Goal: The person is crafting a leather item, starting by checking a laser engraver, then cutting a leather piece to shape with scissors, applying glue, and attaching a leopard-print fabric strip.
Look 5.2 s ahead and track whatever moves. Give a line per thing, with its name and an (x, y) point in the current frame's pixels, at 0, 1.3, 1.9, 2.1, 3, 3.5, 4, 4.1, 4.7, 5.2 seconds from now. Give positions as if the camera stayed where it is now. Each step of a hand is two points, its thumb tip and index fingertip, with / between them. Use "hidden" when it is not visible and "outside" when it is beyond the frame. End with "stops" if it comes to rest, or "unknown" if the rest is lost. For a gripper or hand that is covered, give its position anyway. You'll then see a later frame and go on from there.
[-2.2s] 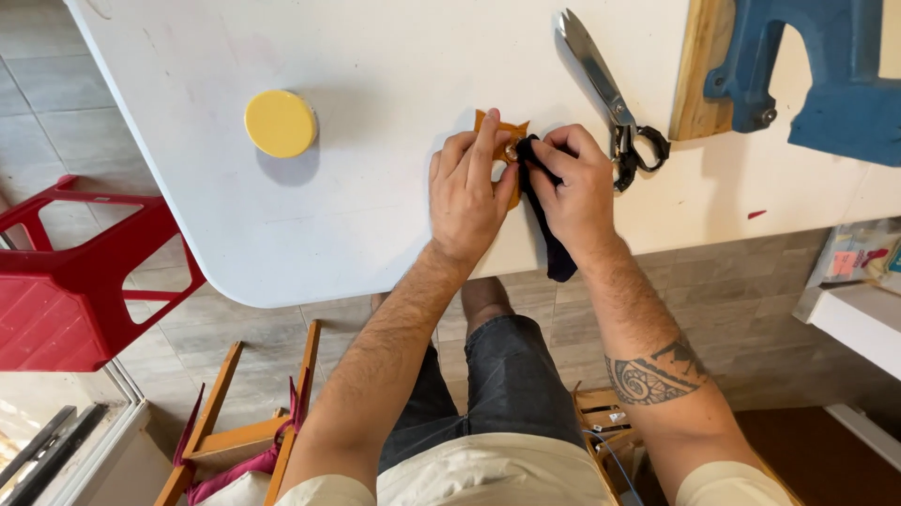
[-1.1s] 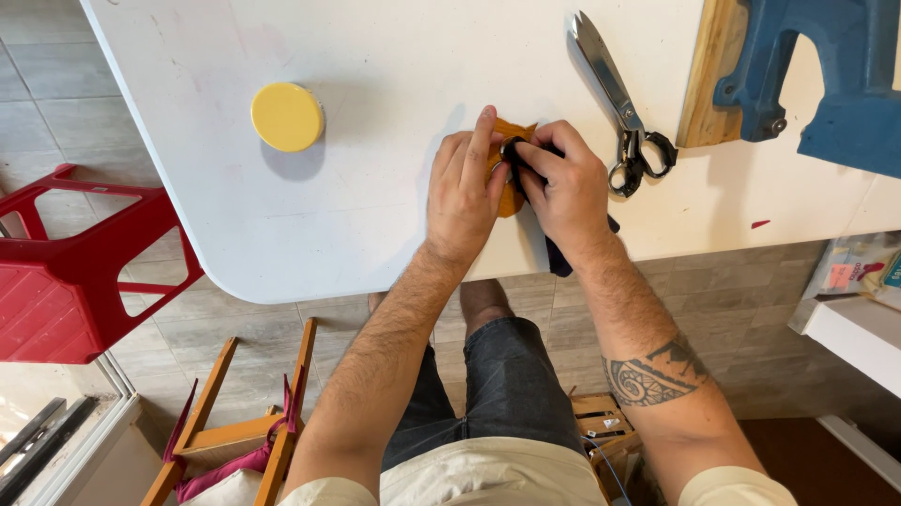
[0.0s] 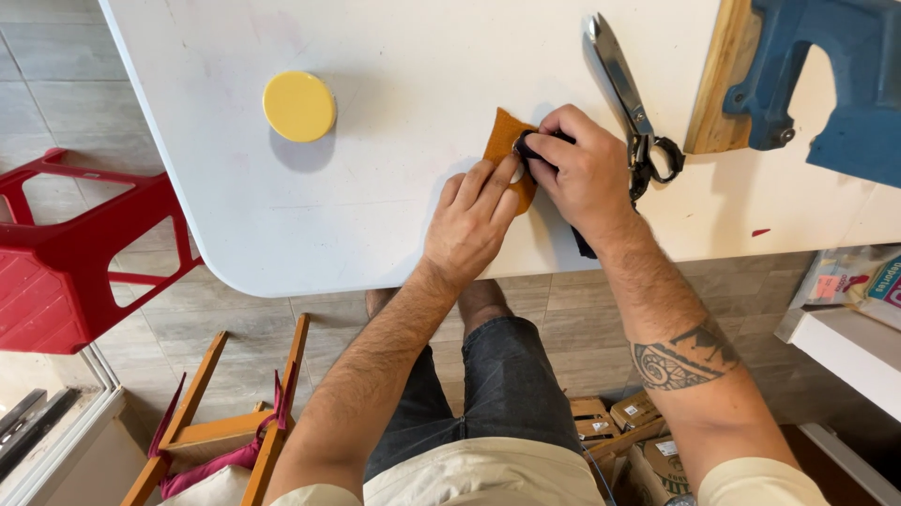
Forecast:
dark cloth: (552, 176) (556, 168) (549, 166) (548, 163) (549, 166) (576, 196) (587, 255) (587, 257) (564, 237) (542, 212)
orange leather scrap with a hole: (507, 159) (509, 157) (509, 158) (509, 157) (509, 156) (514, 158) (524, 193) (526, 200) (526, 200) (511, 161)
small round leather disc: (518, 148) (518, 148) (518, 148) (518, 148) (518, 148) (562, 107) (594, 74) (600, 71) (477, 147) (505, 157)
left hand: (506, 185)/(505, 199) (506, 187)/(505, 201) (505, 188)/(504, 201) (505, 188)/(503, 201) (504, 190)/(501, 204) (508, 188)/(501, 202) (560, 104)/(591, 78) (567, 105)/(597, 79) (481, 159)/(481, 138) (479, 184)/(497, 157)
right hand: (531, 141)/(532, 144) (530, 149)/(532, 139) (528, 151)/(528, 141) (528, 149)/(527, 144) (527, 154)/(529, 148) (556, 148)/(559, 138) (585, 211)/(589, 205) (585, 215)/(588, 210) (550, 189)/(558, 177) (520, 176)/(512, 158)

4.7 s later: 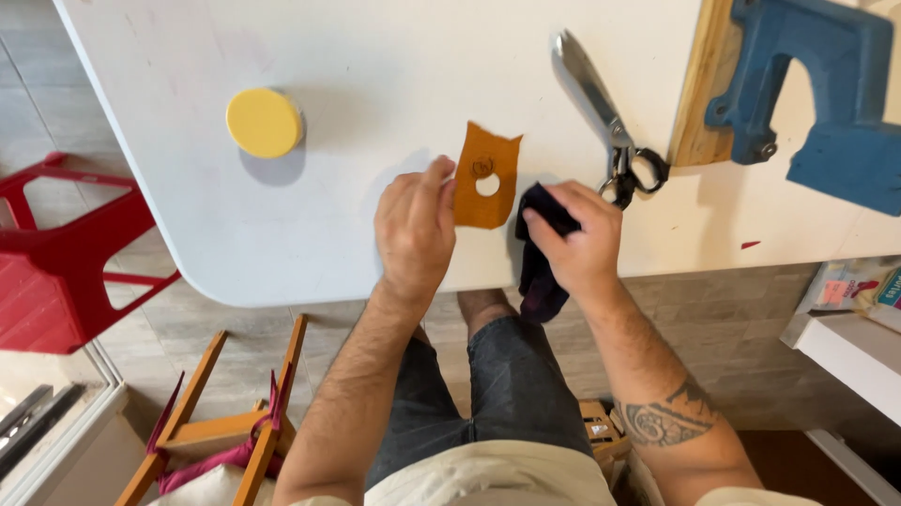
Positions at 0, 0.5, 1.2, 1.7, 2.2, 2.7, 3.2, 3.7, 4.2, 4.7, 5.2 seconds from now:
dark cloth: (539, 256) (519, 230) (531, 231) (539, 231) (540, 233) (525, 240) (524, 247) (532, 255) (525, 268) (530, 267) (528, 257)
small round leather disc: (446, 167) (475, 178) (473, 170) (475, 169) (480, 171) (473, 172) (475, 169) stops
left hand: (453, 178)/(451, 158) (451, 203)/(468, 177) (452, 203)/(464, 173) (454, 203)/(465, 173) (454, 203)/(466, 171) (446, 202)/(462, 173) (446, 207)/(465, 180) (451, 205)/(466, 180) (450, 202)/(468, 176) stops
right hand: (525, 208)/(534, 196) (498, 193)/(488, 176) (505, 173)/(499, 161) (517, 173)/(508, 162) (517, 171)/(506, 161) (508, 186)/(495, 168) (499, 175)/(483, 160) (522, 178)/(508, 150) (515, 195)/(504, 167) (512, 175)/(503, 171) (499, 176)/(495, 156)

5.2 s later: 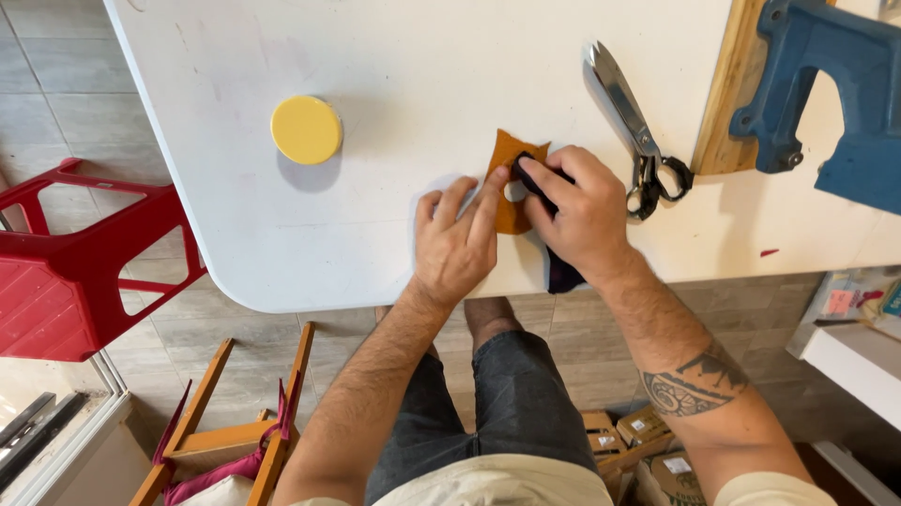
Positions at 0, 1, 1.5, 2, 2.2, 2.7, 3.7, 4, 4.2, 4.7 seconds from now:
dark cloth: (558, 261) (563, 255) (560, 254) (572, 246) (567, 262) (562, 260) (575, 268) (584, 268) (576, 270) (579, 278)
orange leather scrap with a hole: (515, 183) (509, 189) (508, 184) (516, 188) (520, 187) (513, 186) (508, 208) (519, 193) stops
left hand: (482, 209)/(503, 175) (489, 206)/(498, 191) (489, 204)/(499, 185) (491, 201)/(496, 180) (515, 185)/(514, 156) (483, 170)/(486, 146) (474, 168)/(493, 131) (488, 167)/(496, 130) (496, 166)/(491, 124) (506, 179)/(500, 142)
right hand: (529, 182)/(526, 162) (517, 168)/(516, 171) (525, 166)/(524, 169) (564, 176)/(562, 174) (557, 206)/(555, 202) (544, 186)/(544, 183) (511, 162)/(514, 167) (570, 197)/(583, 179) (607, 197)/(628, 174) (581, 215)/(593, 199)

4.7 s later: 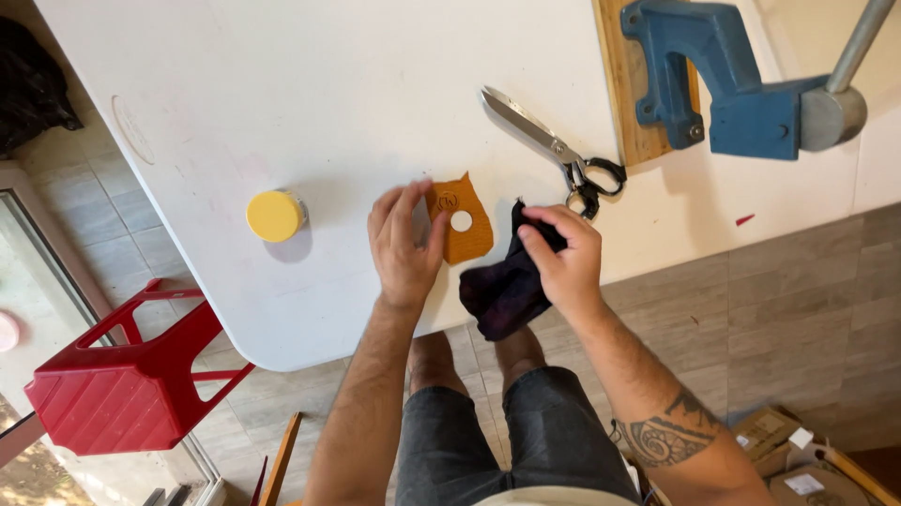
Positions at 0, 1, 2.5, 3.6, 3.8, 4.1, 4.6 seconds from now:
dark cloth: (507, 281) (487, 268) (543, 357) (484, 24) (458, 18) stops
orange leather scrap with a hole: (460, 219) (436, 221) (450, 229) stops
small round leather disc: (446, 200) hidden hidden (292, 389) (265, 403) (339, 438) (501, 299)
left hand: (442, 212)/(420, 184) (416, 236)/(423, 211) (433, 201)/(432, 179) (277, 390)/(294, 395) (237, 409)/(263, 420) (299, 461)/(323, 480) (264, 398)/(295, 388)
right hand: (514, 226)/(521, 210) (448, 204)/(440, 200) (548, 315)/(578, 337) outside (381, 318)/(378, 290) (342, 470)/(345, 437) (500, 317)/(509, 319)

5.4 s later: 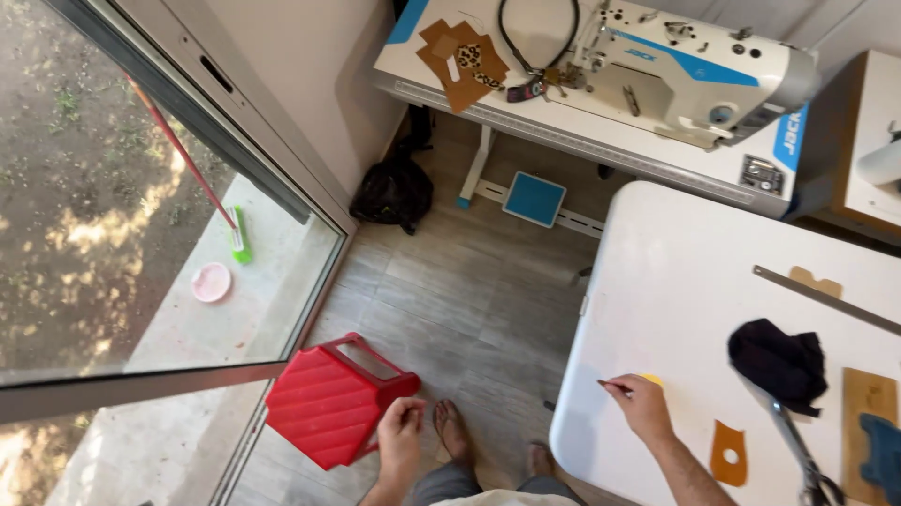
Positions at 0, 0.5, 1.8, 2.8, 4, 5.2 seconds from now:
small round leather disc: (602, 382) (549, 341) (500, 233) (459, 227) (465, 200) (467, 166)
leopard-print fabric square: (467, 55) (467, 55) (467, 55) (467, 55) (469, 47) (471, 75)
flat white stick: (453, 69) (453, 69) (449, 71) (518, 35) stops
small tan square piece: (435, 32) (435, 32) (431, 31) (488, 21) (527, 28) (527, 28)
left hand: (419, 411)/(425, 406) (374, 294)/(385, 293) (447, 84)/(459, 42) (482, 10)/(484, 12) (493, 59)/(495, 55) (464, 67)/(475, 57)
right hand: (607, 388)/(606, 385) (554, 339)/(553, 340) (502, 233)/(499, 237) (459, 227)/(459, 232) (466, 200)/(466, 203) (466, 167)/(468, 168)

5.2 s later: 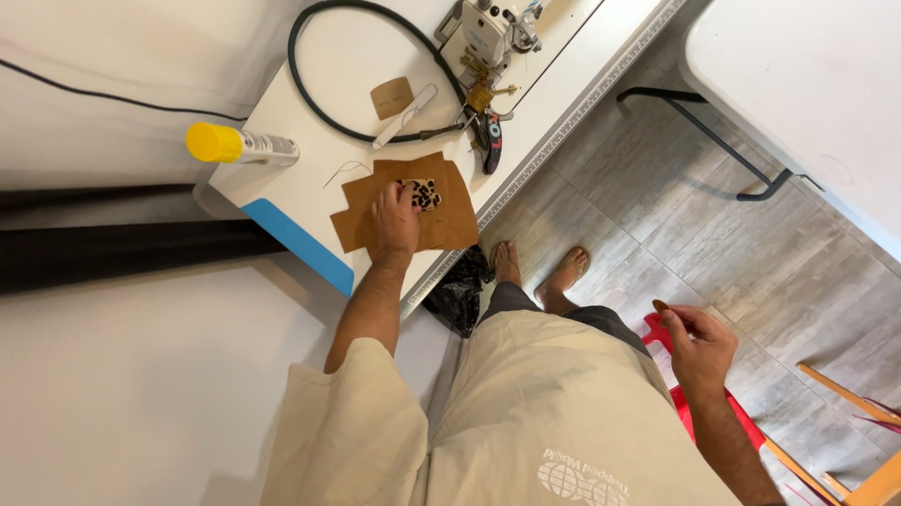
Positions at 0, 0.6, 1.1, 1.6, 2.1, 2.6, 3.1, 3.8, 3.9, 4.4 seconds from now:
small round leather disc: (660, 306) (660, 313) (705, 345) (810, 345) outside outside outside outside outside (869, 122)
large brown leather panels: (408, 211) (416, 213) (427, 230) (718, 163) outside outside stops
leopard-print fabric square: (421, 194) (424, 199) (408, 207) (650, 132) outside (852, 61) (832, 72) (844, 127) stops
left hand: (419, 205)/(411, 188) (420, 206)/(407, 163) (416, 213)/(411, 206) (704, 149)/(689, 124) outside (874, 72)/outside (876, 41)/outside outside (879, 78)/(895, 72) (702, 129)/(702, 125)
right hand: (663, 309)/(665, 307) (660, 314)/(663, 312) (707, 347)/(706, 347) (818, 351)/(816, 349) outside outside outside outside outside (880, 126)/(876, 125)

